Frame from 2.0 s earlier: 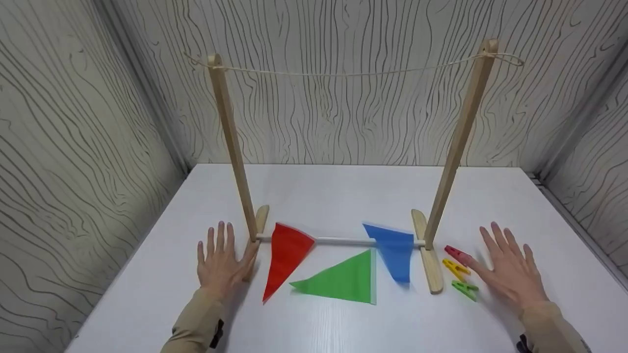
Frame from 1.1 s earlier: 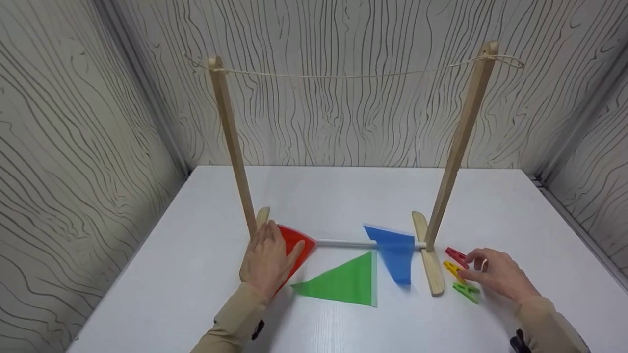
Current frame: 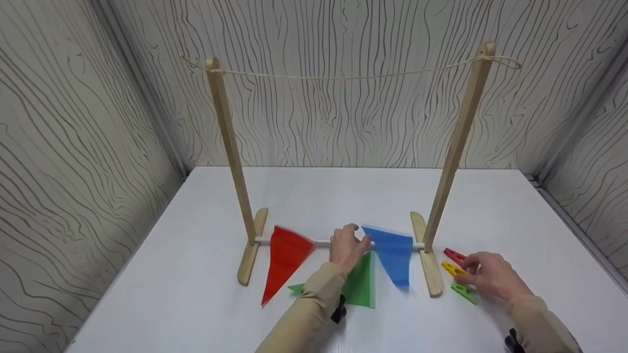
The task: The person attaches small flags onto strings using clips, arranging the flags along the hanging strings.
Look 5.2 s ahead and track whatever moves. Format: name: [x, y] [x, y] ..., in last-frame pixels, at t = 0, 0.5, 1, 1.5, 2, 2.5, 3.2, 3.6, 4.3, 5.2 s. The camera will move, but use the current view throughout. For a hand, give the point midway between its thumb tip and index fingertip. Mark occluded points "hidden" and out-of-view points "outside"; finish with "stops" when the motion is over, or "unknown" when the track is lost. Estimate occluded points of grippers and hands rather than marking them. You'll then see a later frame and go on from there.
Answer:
blue triangular flag: [394, 252] [394, 252] [396, 251] [397, 252] [397, 252] [396, 254] [389, 252] [386, 241] [386, 223] [381, 203]
yellow clothespin: [453, 269] [453, 269] [453, 269] [453, 269] [453, 269] [453, 268] [452, 259] [447, 250] [458, 227] [464, 202]
left hand: [371, 240] [379, 242] [384, 243] [385, 246] [385, 246] [388, 245] [390, 234] [388, 228] [386, 216] [368, 186]
right hand: [463, 281] [464, 282] [464, 283] [463, 282] [464, 282] [464, 283] [461, 273] [459, 259] [467, 237] [483, 208]

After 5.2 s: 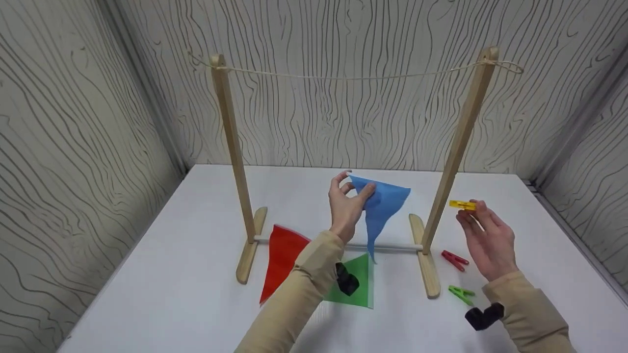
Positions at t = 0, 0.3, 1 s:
blue triangular flag: [381, 204] [379, 191] [394, 174]
yellow clothespin: [463, 205] [466, 193] [478, 154]
left hand: [368, 187] [373, 178] [379, 159]
right hand: [481, 212] [484, 199] [497, 161]

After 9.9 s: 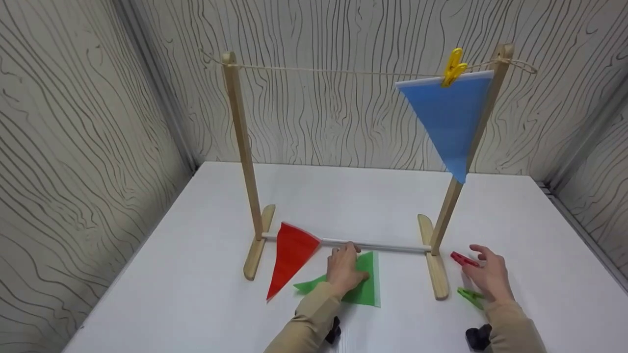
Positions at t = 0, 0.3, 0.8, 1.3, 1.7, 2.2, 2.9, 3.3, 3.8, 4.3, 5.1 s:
green triangular flag: [356, 286] [356, 286] [356, 284] [355, 283] [352, 281] [349, 275] [349, 266] [349, 257] [351, 239] [356, 222] [360, 201]
red clothespin: [463, 260] [463, 260] [463, 260] [464, 261] [462, 258] [459, 248] [465, 231] [465, 227] [465, 222] [460, 224] [455, 209]
left hand: [371, 272] [370, 271] [370, 269] [369, 265] [367, 261] [363, 251] [361, 243] [355, 231] [349, 223] [347, 206] [349, 183]
right hand: [475, 264] [474, 268] [475, 272] [480, 274] [476, 272] [471, 262] [473, 247] [470, 241] [472, 237] [467, 235] [471, 224]

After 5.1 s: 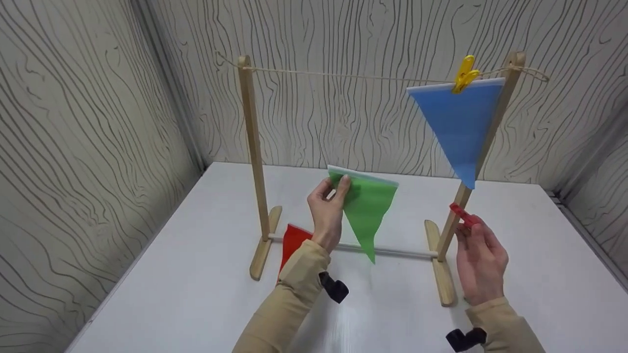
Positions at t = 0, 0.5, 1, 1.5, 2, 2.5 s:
green triangular flag: [367, 204] [372, 187] [372, 175] [371, 162] [370, 148] [371, 138]
red clothespin: [463, 215] [459, 194] [450, 176] [448, 152] [438, 123] [418, 101]
left hand: [356, 186] [357, 171] [354, 158] [352, 145] [351, 132] [350, 120]
right hand: [479, 230] [478, 207] [470, 186] [468, 163] [460, 130] [438, 106]

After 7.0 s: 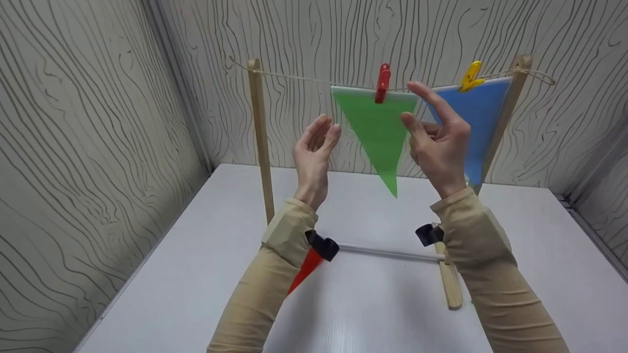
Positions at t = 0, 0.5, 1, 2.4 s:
left hand: [339, 133] [329, 171] [320, 204] [307, 253]
right hand: [413, 110] [419, 157] [427, 200] [485, 255]

